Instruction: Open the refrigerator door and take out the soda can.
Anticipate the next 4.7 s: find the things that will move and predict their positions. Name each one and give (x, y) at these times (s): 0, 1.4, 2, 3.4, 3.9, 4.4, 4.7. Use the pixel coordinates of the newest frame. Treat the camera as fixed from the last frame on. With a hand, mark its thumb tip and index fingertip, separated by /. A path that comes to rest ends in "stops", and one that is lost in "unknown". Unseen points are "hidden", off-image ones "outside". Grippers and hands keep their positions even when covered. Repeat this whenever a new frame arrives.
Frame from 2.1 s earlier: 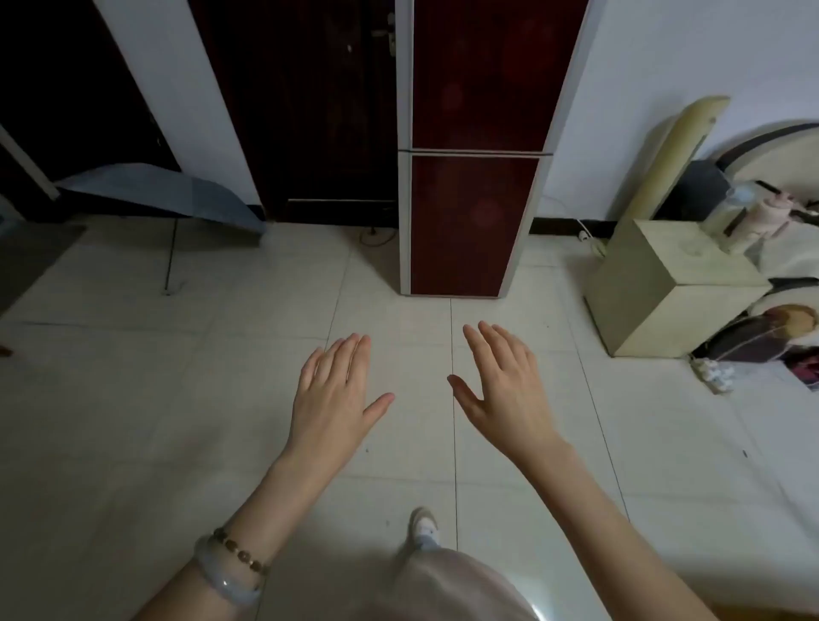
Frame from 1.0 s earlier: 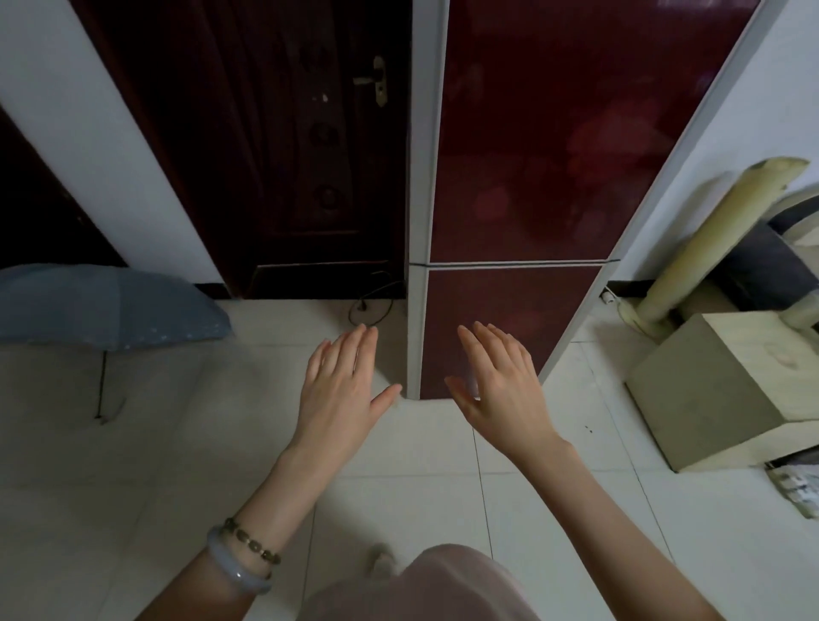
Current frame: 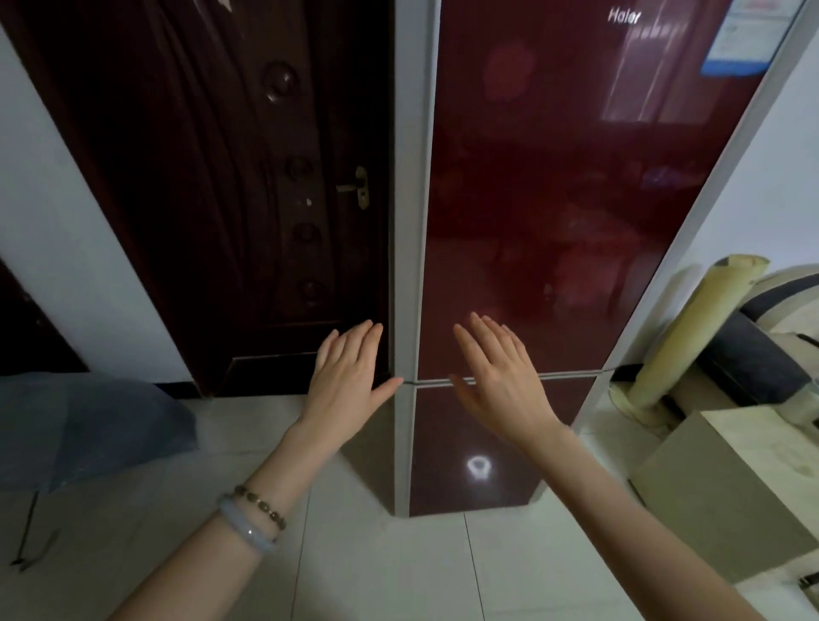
dark red upper refrigerator door: (563, 173) (567, 183) (589, 202) outside outside outside outside
left hand: (397, 377)/(373, 327) (422, 233)/(401, 207) (436, 290)/(421, 245) (760, 480)/(748, 386) outside outside outside
right hand: (460, 379)/(465, 329) (449, 240)/(427, 192) (474, 291)/(468, 233) (798, 516)/(774, 443) outside outside outside

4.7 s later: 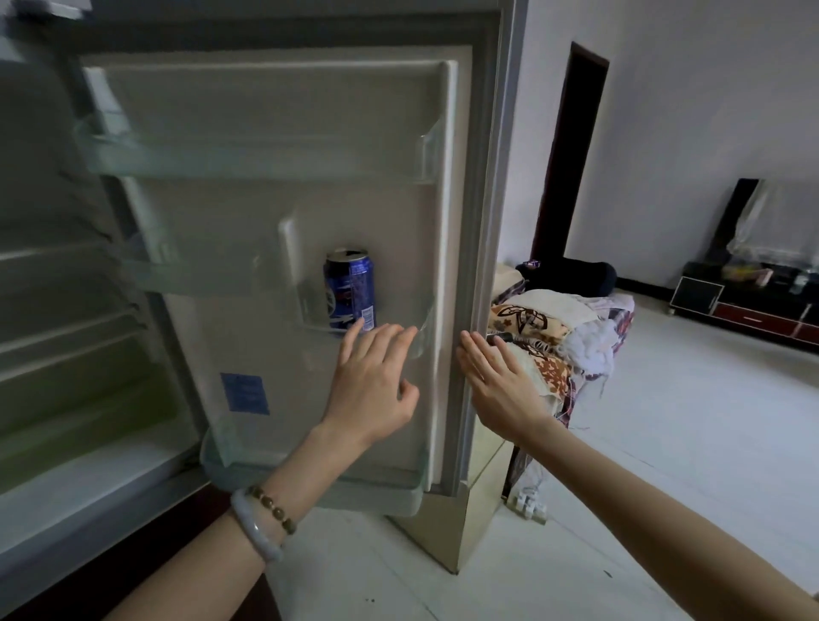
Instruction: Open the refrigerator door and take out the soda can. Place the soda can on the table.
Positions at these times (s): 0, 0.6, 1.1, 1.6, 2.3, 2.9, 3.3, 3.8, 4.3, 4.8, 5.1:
dark red upper refrigerator door: (307, 269) (305, 249) (306, 250) (328, 255) stops
blue soda can: (349, 291) (349, 291) (349, 291) (349, 291) (340, 286) (321, 283) (309, 367) (336, 408) (390, 380) (402, 373) (403, 378)
left hand: (404, 384)/(408, 331) (425, 341)/(426, 295) (427, 339)/(424, 294) (415, 283)/(384, 251) (389, 268)/(355, 255) (408, 270)/(360, 245) (415, 363)/(355, 332) (461, 407)/(408, 375) (529, 358)/(484, 336) (547, 335)/(495, 326) (536, 341)/(498, 330)
right hand: (481, 390)/(466, 347) (474, 342)/(462, 310) (477, 337)/(459, 307) (440, 268)/(429, 234) (401, 271)/(378, 257) (420, 281)/(389, 236) (429, 373)/(405, 315) (502, 412)/(451, 363) (548, 355)/(514, 321) (543, 331)/(517, 300) (502, 306)/(488, 262)

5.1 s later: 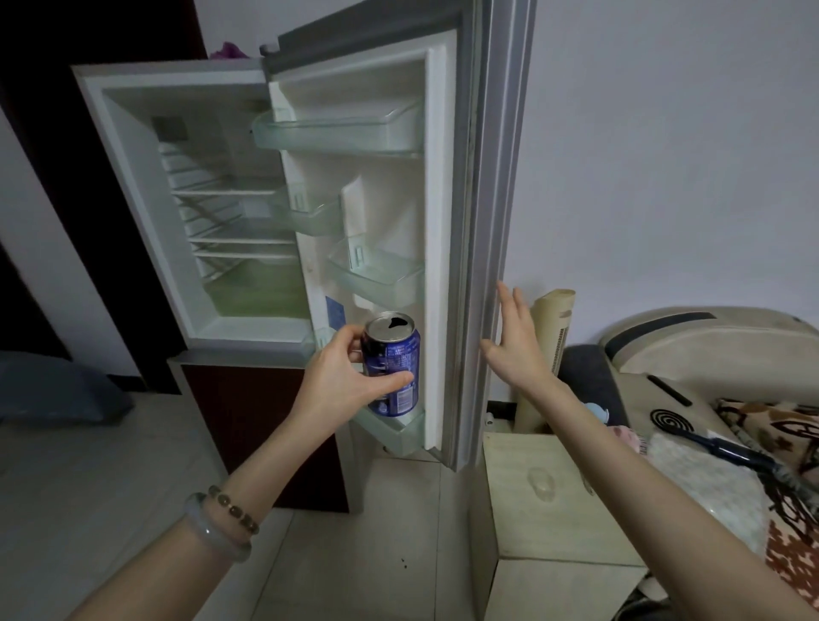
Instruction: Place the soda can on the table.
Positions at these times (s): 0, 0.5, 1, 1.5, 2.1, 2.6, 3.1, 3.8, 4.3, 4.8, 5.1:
dark red upper refrigerator door: (390, 237) (392, 238) (354, 253) (274, 271) (145, 244) (95, 234) (81, 204) (58, 180) (68, 173) (45, 169) (40, 186)
blue soda can: (392, 365) (383, 376) (334, 400) (173, 442) outside outside (7, 314) (58, 268) (71, 254) (77, 253) (71, 260)
left hand: (409, 379)/(378, 342) (401, 389)/(370, 351) (352, 417)/(320, 377) (189, 456)/(149, 422) outside outside (9, 322)/outside (47, 274)/(62, 254) (60, 261)/(76, 242) (62, 258)/(85, 242) (55, 267)/(81, 250)
right hand: (486, 342)/(502, 283) (471, 349)/(487, 285) (423, 386)/(402, 325) (264, 396)/(233, 355) (65, 366)/(30, 338) (25, 327)/(3, 303) (48, 289)/(35, 274) (102, 257)/(83, 236) (130, 251)/(116, 232) (122, 252)/(112, 231) (92, 288)/(117, 275)

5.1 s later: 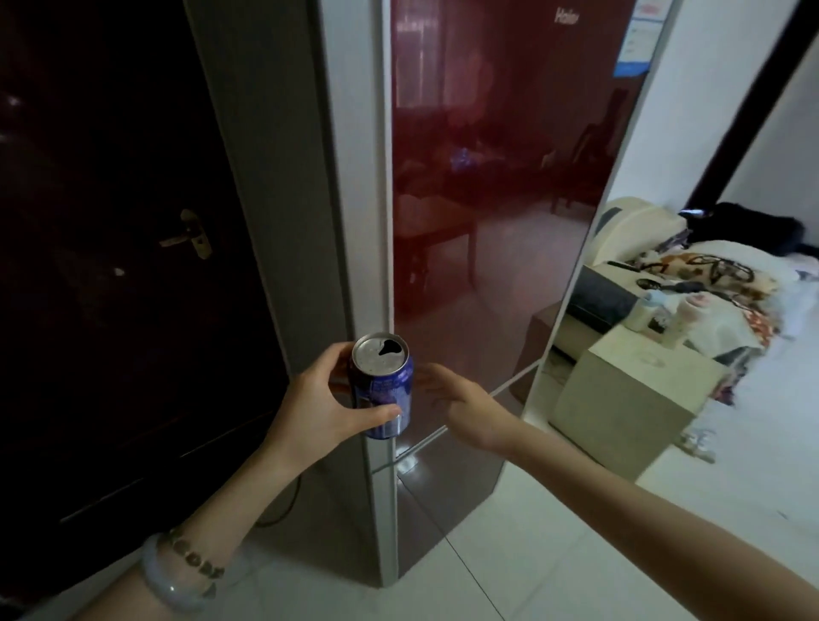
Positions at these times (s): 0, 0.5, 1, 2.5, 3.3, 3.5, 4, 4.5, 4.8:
blue soda can: (381, 385) (544, 490) outside hidden hidden hidden outside outside outside
left hand: (399, 413)/(375, 354) (546, 538)/(542, 450) outside unknown
right hand: (441, 412)/(408, 370) (579, 551)/(553, 509) outside unknown

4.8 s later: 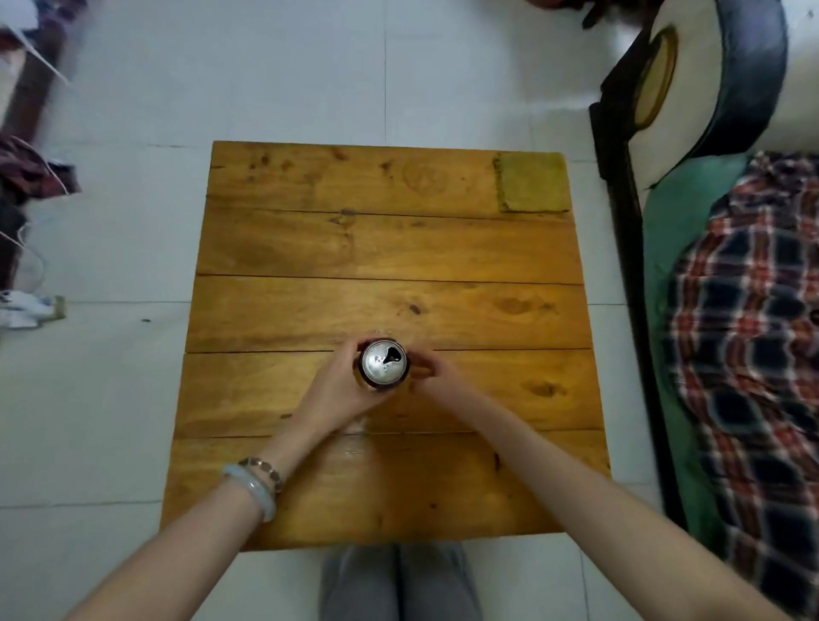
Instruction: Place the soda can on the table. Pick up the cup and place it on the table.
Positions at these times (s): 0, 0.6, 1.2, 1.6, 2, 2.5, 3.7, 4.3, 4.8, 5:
left hand: (402, 392)/(382, 338) (394, 396)/(370, 337) (245, 464)/(191, 366) outside unknown
right hand: (421, 393)/(400, 356) (414, 389)/(399, 357) (384, 380)/(339, 314) outside unknown

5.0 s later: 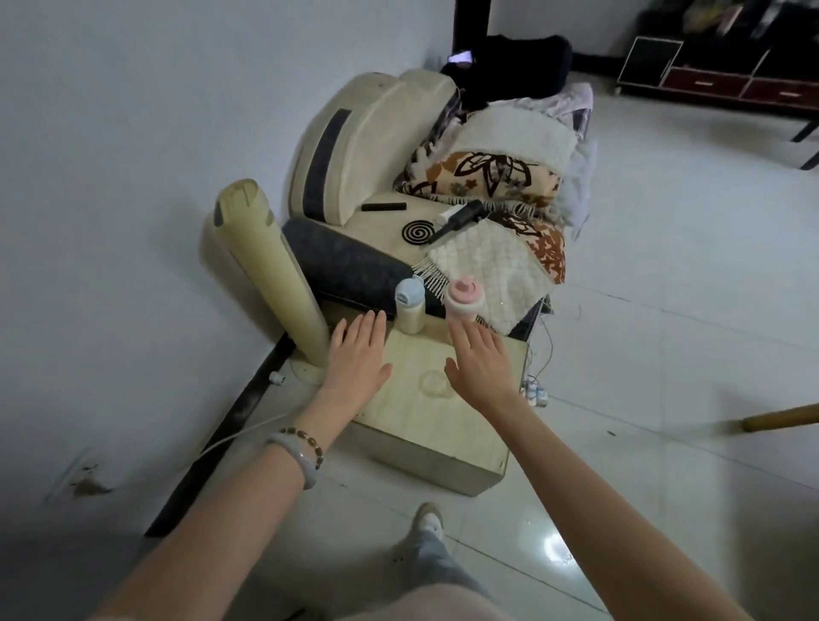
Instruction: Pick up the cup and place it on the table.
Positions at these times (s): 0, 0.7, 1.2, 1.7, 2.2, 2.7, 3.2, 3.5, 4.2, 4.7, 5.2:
clear plastic cup: (435, 383) (435, 383) (450, 387) (454, 379) (492, 339) (685, 405) outside hidden hidden hidden hidden
left hand: (391, 360)/(379, 306) (425, 377)/(418, 336) (443, 395)/(435, 367) (450, 383)/(441, 361) (485, 340)/(482, 311) (680, 431)/(695, 372) outside unknown
right hand: (455, 367)/(456, 329) (474, 385)/(479, 357) (465, 401)/(471, 379) (465, 393)/(469, 374) (504, 363)/(513, 336) (681, 464)/(700, 430) outside unknown

